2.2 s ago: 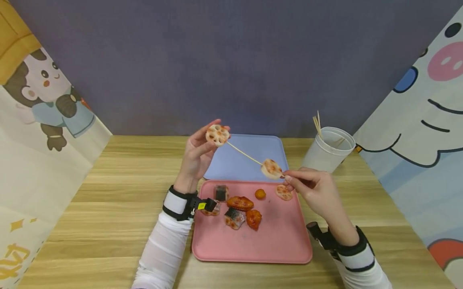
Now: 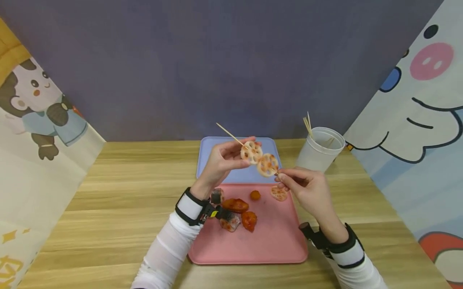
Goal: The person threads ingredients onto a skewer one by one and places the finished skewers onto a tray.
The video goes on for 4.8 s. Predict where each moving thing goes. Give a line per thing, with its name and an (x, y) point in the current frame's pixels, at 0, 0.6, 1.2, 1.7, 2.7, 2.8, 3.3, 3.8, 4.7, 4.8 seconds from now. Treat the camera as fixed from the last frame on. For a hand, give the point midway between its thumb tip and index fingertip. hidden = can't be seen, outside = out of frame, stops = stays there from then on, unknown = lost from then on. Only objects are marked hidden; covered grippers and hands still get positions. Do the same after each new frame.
bamboo skewer: (248, 149) (273, 142) (289, 142) (291, 139) (282, 138) (280, 137) (270, 132) (262, 131) (254, 143) (253, 144)
lotus root slice: (268, 165) (290, 158) (307, 158) (308, 157) (299, 153) (296, 152) (287, 147) (280, 145) (275, 156) (274, 157)
lotus root slice: (251, 153) (276, 145) (292, 146) (294, 144) (285, 140) (283, 140) (272, 135) (265, 133) (258, 146) (257, 147)
lotus root slice: (279, 193) (279, 193) (279, 193) (277, 194) (270, 180) (268, 176) (251, 161) (229, 146) (204, 131) (202, 130)
left hand: (254, 150) (280, 171) (287, 195) (281, 195) (276, 183) (274, 179) (258, 163) (233, 147) (209, 129) (207, 128)
right hand: (282, 176) (304, 168) (320, 167) (321, 167) (312, 163) (310, 161) (300, 157) (293, 155) (289, 166) (289, 167)

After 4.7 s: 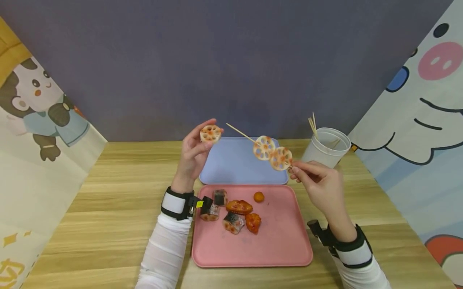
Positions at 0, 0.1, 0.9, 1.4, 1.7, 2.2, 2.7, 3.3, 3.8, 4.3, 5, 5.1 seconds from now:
bamboo skewer: (260, 144) (258, 146) (250, 151) (250, 151) (249, 151) (249, 152) (249, 152) (249, 153) (249, 155) (247, 156) stops
lotus root slice: (281, 158) (280, 159) (274, 164) (274, 164) (274, 164) (274, 164) (274, 164) (273, 165) (272, 166) (266, 170) (261, 175) (260, 176)
lotus root slice: (264, 148) (263, 149) (256, 155) (256, 154) (256, 155) (256, 155) (256, 155) (255, 157) (253, 158) (249, 159) stops
lotus root slice: (211, 134) (208, 133) (207, 128) (211, 130) (213, 132) (217, 134) (221, 136) (224, 140) (228, 144) (233, 147) (236, 145) (237, 145)
left hand: (214, 131) (212, 129) (208, 127) (212, 128) (214, 130) (218, 133) (222, 135) (225, 140) (229, 144) (235, 149) (237, 143) (238, 142)
right hand: (296, 168) (295, 169) (289, 172) (288, 173) (289, 173) (290, 174) (290, 173) (289, 175) (287, 176) (281, 181) (272, 190) (270, 191)

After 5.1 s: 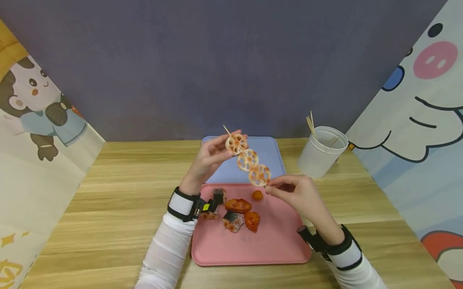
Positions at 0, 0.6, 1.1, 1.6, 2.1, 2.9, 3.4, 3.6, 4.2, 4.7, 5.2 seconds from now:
bamboo skewer: (245, 157) (269, 150) (268, 154) (266, 158) stops
lotus root slice: (260, 175) (272, 161) (270, 160) (268, 164) stops
lotus root slice: (247, 160) (269, 149) (267, 151) (266, 156) stops
lotus root slice: (237, 144) (265, 137) (265, 143) (263, 148) stops
left hand: (238, 142) (204, 147) (180, 154) (156, 161) (144, 164) (148, 163) (169, 156) (178, 153) (190, 147) (189, 148) (192, 140)
right hand: (270, 189) (279, 172) (277, 170) (275, 171) (273, 175) (273, 177) (302, 152) (340, 144) (341, 139) (342, 139) (355, 136)

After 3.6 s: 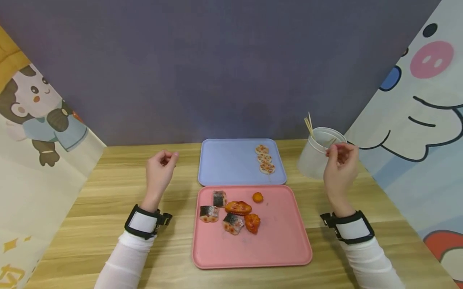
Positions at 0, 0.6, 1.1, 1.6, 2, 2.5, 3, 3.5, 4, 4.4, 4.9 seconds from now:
bamboo skewer: hidden (325, 152) (325, 151) (329, 148) (339, 145) (351, 150) (335, 155) (292, 159) (278, 165) (267, 148) (251, 151)
left hand: (177, 156) (189, 150) (189, 151) (191, 143) (198, 137) (213, 134) (239, 140) (265, 163) (266, 173) (263, 164) (261, 158)
right hand: (338, 144) (339, 140) (340, 139) (353, 136) (367, 138) (393, 152) (359, 152) (313, 155) (300, 158) (298, 157) (281, 175)

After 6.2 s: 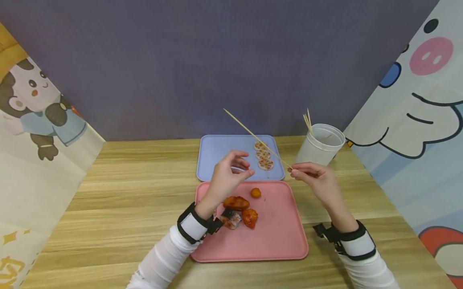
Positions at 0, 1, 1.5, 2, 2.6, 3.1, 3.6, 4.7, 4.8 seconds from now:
bamboo skewer: (258, 140) (282, 142) (284, 144) (282, 143) (275, 137) (266, 129) (260, 124) (265, 131) (265, 131)
orange glazed meat chunk: (250, 218) (250, 218) (252, 218) (252, 217) (251, 202) (240, 173) (230, 151) (216, 133) (215, 132)
left hand: (254, 164) (259, 210) (254, 221) (254, 221) (257, 204) (246, 175) (236, 151) (220, 133) (220, 132)
right hand: (295, 170) (318, 170) (321, 170) (320, 170) (311, 165) (302, 158) (298, 154) (308, 155) (309, 155)

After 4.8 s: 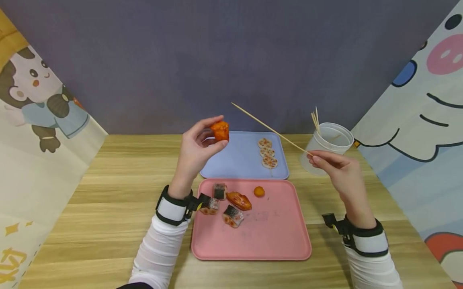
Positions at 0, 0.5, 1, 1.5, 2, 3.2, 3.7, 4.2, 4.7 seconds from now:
bamboo skewer: (271, 129) (273, 130) (270, 133) (269, 138) (266, 144) (261, 146) (261, 147) (258, 146) (254, 144)
orange glazed meat chunk: (220, 131) (220, 127) (214, 124) (205, 121) (201, 124) (202, 125) (203, 126) (207, 128) (212, 127)
left hand: (225, 130) (219, 127) (215, 122) (202, 121) (199, 121) (198, 122) (198, 123) (206, 124) (212, 122)
right hand: (316, 156) (318, 156) (316, 157) (318, 159) (317, 163) (316, 164) (316, 165) (314, 166) (308, 168)

